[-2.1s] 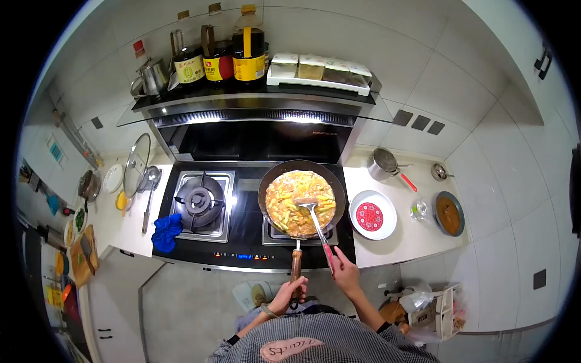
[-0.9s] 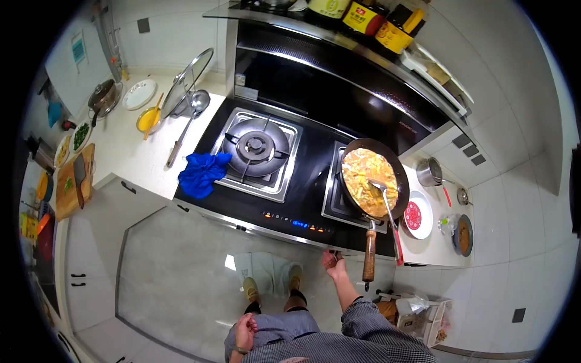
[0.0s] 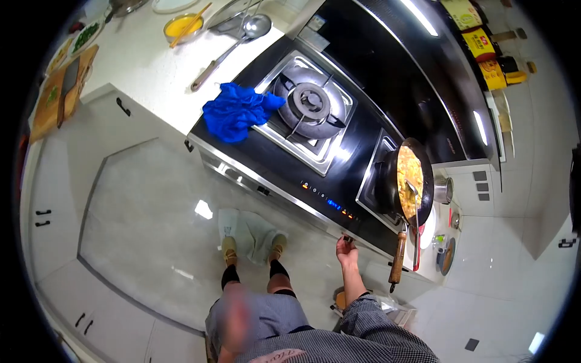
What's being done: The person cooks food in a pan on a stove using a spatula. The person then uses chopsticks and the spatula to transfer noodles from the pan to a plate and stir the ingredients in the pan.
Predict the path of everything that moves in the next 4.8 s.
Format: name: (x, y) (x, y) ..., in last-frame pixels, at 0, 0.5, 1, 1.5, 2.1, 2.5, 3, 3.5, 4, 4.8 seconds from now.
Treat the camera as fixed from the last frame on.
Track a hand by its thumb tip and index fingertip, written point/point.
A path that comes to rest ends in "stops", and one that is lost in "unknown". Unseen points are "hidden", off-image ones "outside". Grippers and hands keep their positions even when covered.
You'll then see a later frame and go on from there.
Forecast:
blue cloth: (237, 112) (237, 112) (237, 112) (237, 112) (242, 108) (246, 68) (348, 101) (347, 168) (370, 125) (267, 119)
left hand: (240, 303)/(243, 303) (239, 304)/(242, 305) (237, 306)/(240, 305) (237, 290)/(242, 288) (256, 135)/(257, 111) (265, 70)/(260, 66) (362, 104)/(360, 100) (357, 180)/(367, 172) (378, 137)/(388, 128) (300, 118)/(299, 102)
right hand: (352, 241)/(348, 235) (353, 239)/(348, 234) (354, 240)/(347, 234) (353, 245)/(345, 241) (355, 281)/(349, 281) (345, 293)/(340, 292) (320, 301)/(316, 300) (333, 295)/(329, 294) (326, 309)/(321, 308) (393, 289)/(389, 284)

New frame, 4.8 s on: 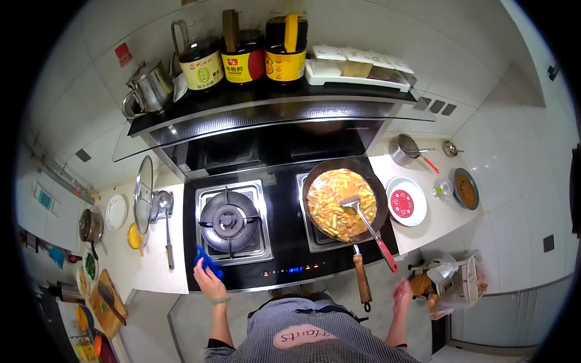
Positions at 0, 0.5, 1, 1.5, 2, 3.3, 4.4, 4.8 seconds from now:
metal spatula with red handle: (370, 229) (379, 221) (364, 198) (361, 229) (385, 245) (392, 245) (363, 216) (381, 240)
left hand: (207, 267)/(201, 259) (225, 269)/(211, 258) unknown
right hand: (405, 283)/(399, 281) (398, 253)/(401, 241) (380, 218)/(378, 212) (400, 255)/(393, 241) (410, 272)/(408, 260) (419, 273)/(417, 261) (389, 233)/(381, 229) (417, 268)/(414, 255)

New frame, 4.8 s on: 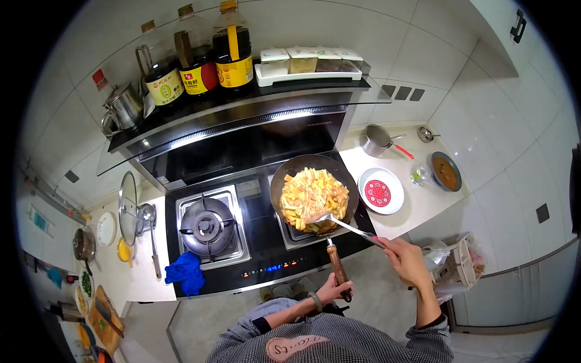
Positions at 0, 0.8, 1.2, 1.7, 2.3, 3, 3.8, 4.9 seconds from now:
metal spatula with red handle: (350, 228) (350, 202) (333, 211) (347, 223) (347, 225) (328, 217) (346, 216) (327, 210)
right hand: (387, 252)/(382, 238) (368, 214)/(362, 216) (366, 229)/(360, 226) (377, 246)/(372, 235) (373, 246)/(370, 234) (369, 244)/(360, 231) (373, 242)/(371, 230) (360, 234)/(355, 222)

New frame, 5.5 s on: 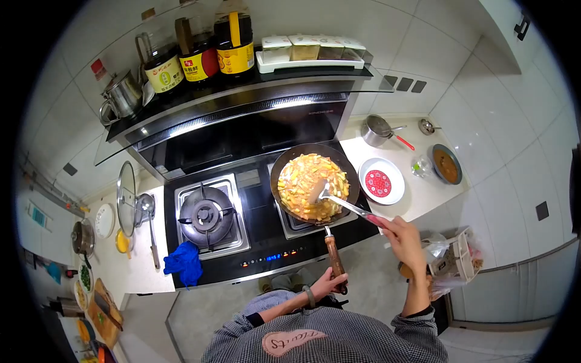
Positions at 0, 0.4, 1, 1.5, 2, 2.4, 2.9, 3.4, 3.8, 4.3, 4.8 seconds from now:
metal spatula with red handle: (349, 206) (370, 218) (345, 221) (316, 198) (343, 205) (354, 200) (345, 206) (340, 212) stops
left hand: (346, 275)/(340, 274) (345, 275)/(341, 274) (346, 275)/(342, 275) (345, 275)/(342, 273) (345, 276)/(341, 275) (345, 275)/(342, 274) (344, 275)/(342, 274) (345, 275)/(343, 272) (304, 266)/(308, 265) (198, 299)/(210, 303) (130, 262)/(139, 264)
right hand: (386, 232)/(381, 218) (406, 234)/(402, 221) (376, 231)/(372, 223) (348, 223)/(341, 211) (369, 230)/(367, 220) (381, 234)/(379, 224) (361, 240)/(362, 228) (369, 246)/(374, 237) (345, 279)/(343, 282) (328, 263)/(328, 267) (306, 246)/(308, 249)

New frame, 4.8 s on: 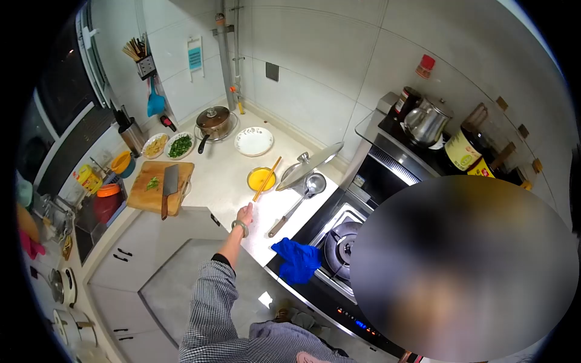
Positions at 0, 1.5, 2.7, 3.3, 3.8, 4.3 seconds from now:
metal spatula with red handle: (429, 339) (429, 339) (434, 333) (434, 328) (437, 321) (432, 319)
pair of wooden chopsticks: (267, 180) outside (473, 337) (457, 311) (456, 347) (473, 327)
left hand: (250, 202)/(252, 210) outside (418, 362)/(423, 349) (422, 361)/(420, 349) (427, 355)/(424, 343) (422, 352)/(419, 341)
right hand: (381, 335)/(378, 337) outside (470, 339)/(468, 337) (453, 309)/(450, 306) (443, 347)/(442, 343) (468, 327)/(468, 324)

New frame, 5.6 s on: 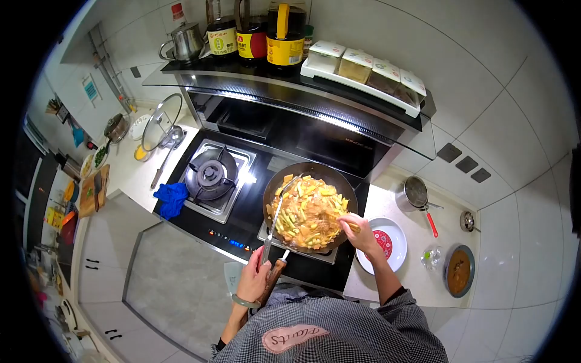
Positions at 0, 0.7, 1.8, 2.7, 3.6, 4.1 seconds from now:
metal spatula with red handle: (275, 219) (280, 222) (295, 225) (342, 226) (315, 224) (366, 245)
pair of wooden chopsticks: (345, 222) (328, 222) (390, 261) (383, 265) stops
left hand: (269, 263)/(265, 248) (271, 265)/(269, 249) (281, 273)/(278, 256) (311, 287)/(298, 267) (277, 292)/(268, 277) (277, 293)/(268, 285)
right hand: (342, 223)/(339, 220) (323, 224)/(319, 217) (377, 277)/(383, 265) (350, 243)/(341, 245) (340, 238)/(341, 236) (399, 255)/(396, 248)

